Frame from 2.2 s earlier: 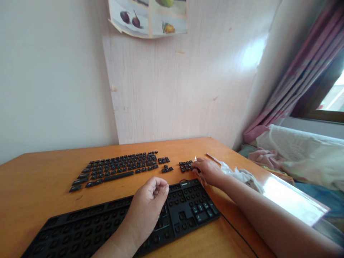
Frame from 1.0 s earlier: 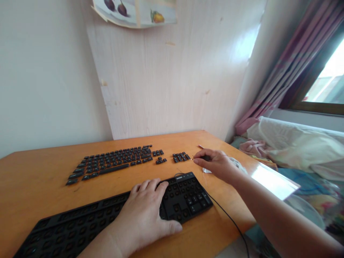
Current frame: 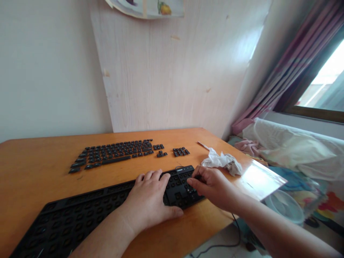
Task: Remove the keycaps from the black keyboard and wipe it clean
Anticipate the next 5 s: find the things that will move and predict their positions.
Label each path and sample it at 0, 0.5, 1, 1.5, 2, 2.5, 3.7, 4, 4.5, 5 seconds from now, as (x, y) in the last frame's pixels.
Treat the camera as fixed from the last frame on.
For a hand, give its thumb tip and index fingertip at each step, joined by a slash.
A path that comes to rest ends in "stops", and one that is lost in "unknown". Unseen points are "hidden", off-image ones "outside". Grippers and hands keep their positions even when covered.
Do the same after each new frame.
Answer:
wire keycap puller with black handle: (198, 178) (197, 181) (197, 181) (200, 182) (203, 174) (187, 168) (190, 156) (186, 158) stops
small black keycap: (189, 191) (189, 191) (189, 191) (189, 189) (191, 182) (174, 172) (181, 156) (179, 158) stops
left hand: (182, 214)/(170, 179) (183, 215)/(171, 179) (183, 214)/(171, 180) (187, 215)/(174, 178) (187, 214)/(174, 177) (179, 174)/(178, 173) (164, 162)/(162, 161) stops
right hand: (190, 181)/(193, 185) (189, 182)/(193, 186) (189, 182)/(193, 188) (192, 179)/(196, 187) (197, 169)/(202, 181) (179, 167)/(182, 175) (185, 158)/(182, 155) (182, 159)/(179, 157) stops

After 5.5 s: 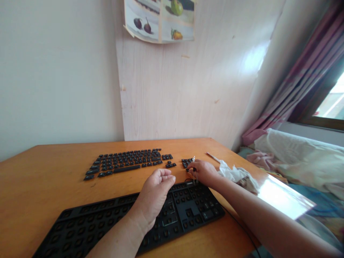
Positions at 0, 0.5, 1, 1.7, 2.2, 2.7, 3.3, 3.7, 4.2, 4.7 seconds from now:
wire keycap puller with black handle: (194, 170) (199, 166) (217, 188) (214, 197) (219, 197) (220, 187) (198, 197) (203, 200) (196, 190) (203, 164)
small black keycap: (206, 206) (206, 206) (206, 206) (206, 206) (208, 205) (203, 192) (184, 186) (177, 179) (183, 186) (196, 164)
left hand: (176, 176)/(174, 175) (178, 178)/(175, 177) (183, 183)/(180, 183) (185, 187)/(182, 186) (187, 196)/(186, 192) (189, 193)/(189, 191) (185, 184)/(182, 184) (177, 178)/(177, 180) (182, 183)/(180, 180) (174, 174)/(172, 173)
right hand: (192, 171)/(188, 169) (192, 166)/(191, 167) (209, 190)/(215, 193) (205, 202)/(210, 203) (208, 197)/(215, 203) (210, 185)/(216, 194) (188, 195)/(186, 197) (191, 193)/(183, 188) (188, 189)/(183, 186) (198, 167)/(196, 165)

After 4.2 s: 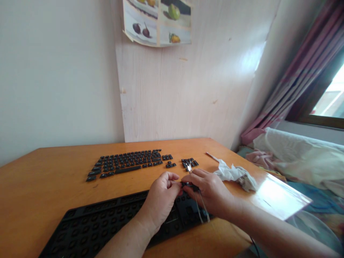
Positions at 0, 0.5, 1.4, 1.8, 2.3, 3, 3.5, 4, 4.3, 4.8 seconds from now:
wire keycap puller with black handle: (196, 188) (203, 164) (199, 169) (203, 162) (216, 176) (216, 193) (221, 191) (219, 178) (200, 177) (200, 176)
small black keycap: (183, 184) (195, 164) (191, 168) stops
small black keycap: (211, 201) (211, 201) (211, 201) (211, 201) (211, 201) (211, 201) (210, 201) (203, 184) (185, 183) (182, 183)
left hand: (182, 182)/(180, 179) (174, 174)/(172, 172) (175, 175)/(174, 176) (178, 177)/(176, 178) (181, 180)/(180, 183) (182, 181)/(180, 184) (186, 190)/(184, 190) (189, 189)/(188, 189) (190, 187)/(189, 182) (186, 186)/(182, 180)
right hand: (188, 188)/(183, 184) (198, 166)/(196, 164) (195, 171)/(192, 168) (197, 163)/(195, 160) (208, 177)/(211, 182) (209, 193)/(215, 201) (212, 191)/(217, 199) (209, 176)/(213, 186) (189, 175)/(193, 183) (189, 174)/(186, 172)

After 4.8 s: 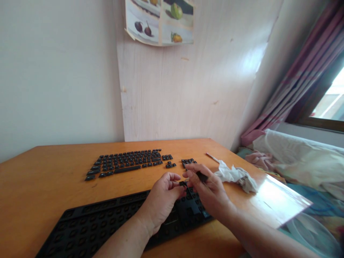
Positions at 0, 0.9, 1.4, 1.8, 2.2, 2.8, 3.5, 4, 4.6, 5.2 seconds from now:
wire keycap puller with black handle: (201, 177) (207, 165) (203, 170) (203, 170) (205, 168) (218, 173) (227, 207) (224, 210) (220, 208) (224, 205)
small black keycap: (182, 184) (196, 163) (196, 168) stops
left hand: (187, 187)/(183, 181) (178, 177)/(176, 174) (178, 177)/(176, 177) (179, 178)/(177, 178) (180, 178)/(178, 178) (196, 231)/(184, 187) (201, 242)/(186, 193) stops
right hand: (190, 175)/(186, 173) (199, 166)/(196, 163) (200, 170)/(196, 168) (199, 170)/(196, 168) (200, 167)/(196, 164) (209, 173)/(210, 175) (220, 216)/(219, 214) (222, 223)/(217, 220) (213, 222)/(214, 220) (209, 204)/(216, 217)

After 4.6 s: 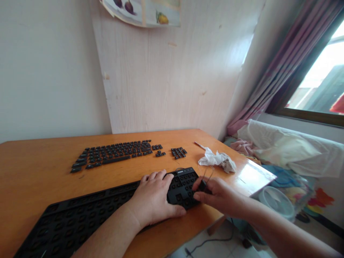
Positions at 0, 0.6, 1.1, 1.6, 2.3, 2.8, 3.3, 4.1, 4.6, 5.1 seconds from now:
wire keycap puller with black handle: (203, 186) (206, 183) (212, 177) (199, 173) (195, 176) (194, 166) (189, 160) stops
wide black keycap: (195, 196) (196, 196) (200, 190) (183, 174) (177, 174) (181, 165) (180, 161) stops
left hand: (185, 214)/(174, 178) (186, 213)/(174, 178) (186, 214)/(174, 178) (185, 178)/(184, 176) (177, 176)/(175, 174) (174, 170)/(170, 168) (170, 167)/(167, 166) stops
right hand: (196, 197)/(197, 196) (194, 183)/(199, 194) (201, 172)/(204, 186) (188, 169)/(190, 180) (186, 173)/(178, 169) (187, 167)/(183, 164) (184, 162)/(182, 160) stops

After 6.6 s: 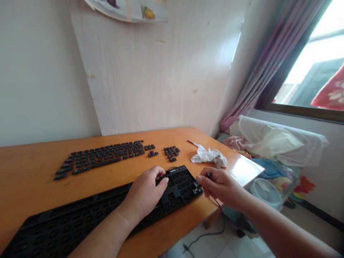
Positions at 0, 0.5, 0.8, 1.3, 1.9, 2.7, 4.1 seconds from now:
wire keycap puller with black handle: (207, 177) (202, 183) (203, 183) (207, 181) (198, 166) (179, 172) (185, 159)
small black keycap: (195, 191) (195, 191) (195, 191) (195, 191) (182, 174) (162, 173) (177, 158)
left hand: (167, 179)/(166, 177) (166, 180)/(166, 178) (167, 181)/(167, 178) (173, 191)/(171, 184) (172, 185)/(173, 177) (166, 174)/(164, 168) (163, 170)/(161, 167)
right hand: (197, 178)/(202, 186) (192, 186)/(197, 193) (192, 184)/(197, 192) (198, 180)/(203, 189) (189, 163)/(193, 173) (170, 169)/(165, 166) (181, 160)/(177, 157)

